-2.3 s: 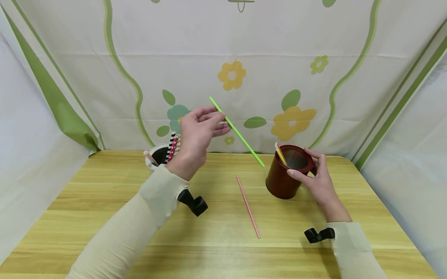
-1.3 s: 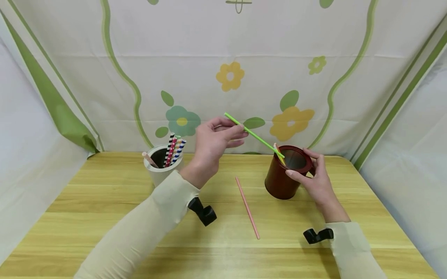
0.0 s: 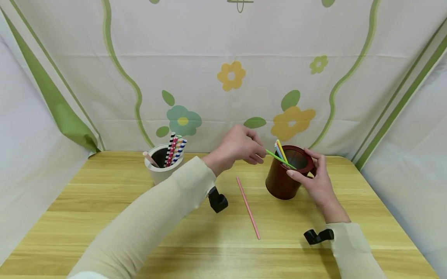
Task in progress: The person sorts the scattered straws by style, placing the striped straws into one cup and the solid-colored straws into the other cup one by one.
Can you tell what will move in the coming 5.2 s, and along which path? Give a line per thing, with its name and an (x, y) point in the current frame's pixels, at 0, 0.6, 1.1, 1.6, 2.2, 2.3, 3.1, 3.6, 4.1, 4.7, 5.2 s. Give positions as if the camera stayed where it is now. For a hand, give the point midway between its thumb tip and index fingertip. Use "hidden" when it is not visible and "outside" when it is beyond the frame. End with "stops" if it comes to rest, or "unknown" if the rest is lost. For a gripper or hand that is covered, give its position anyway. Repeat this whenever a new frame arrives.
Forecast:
green straw: (277, 157) (281, 158) (284, 160) (285, 162) (282, 158) stops
left hand: (264, 154) (264, 155) (270, 157) (274, 159) (271, 165) (270, 166) (250, 183) (239, 182) stops

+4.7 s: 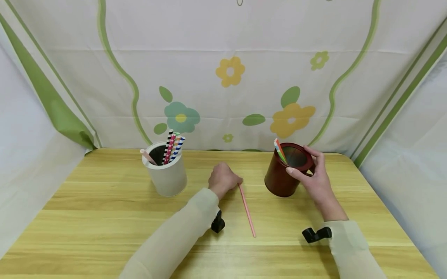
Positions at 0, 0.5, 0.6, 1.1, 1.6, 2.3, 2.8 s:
pink straw: (247, 206) (240, 205) (240, 205) (236, 206) (237, 205) (241, 188) (236, 160)
left hand: (238, 184) (236, 183) (237, 184) (238, 183) (235, 181) (238, 158) (230, 126)

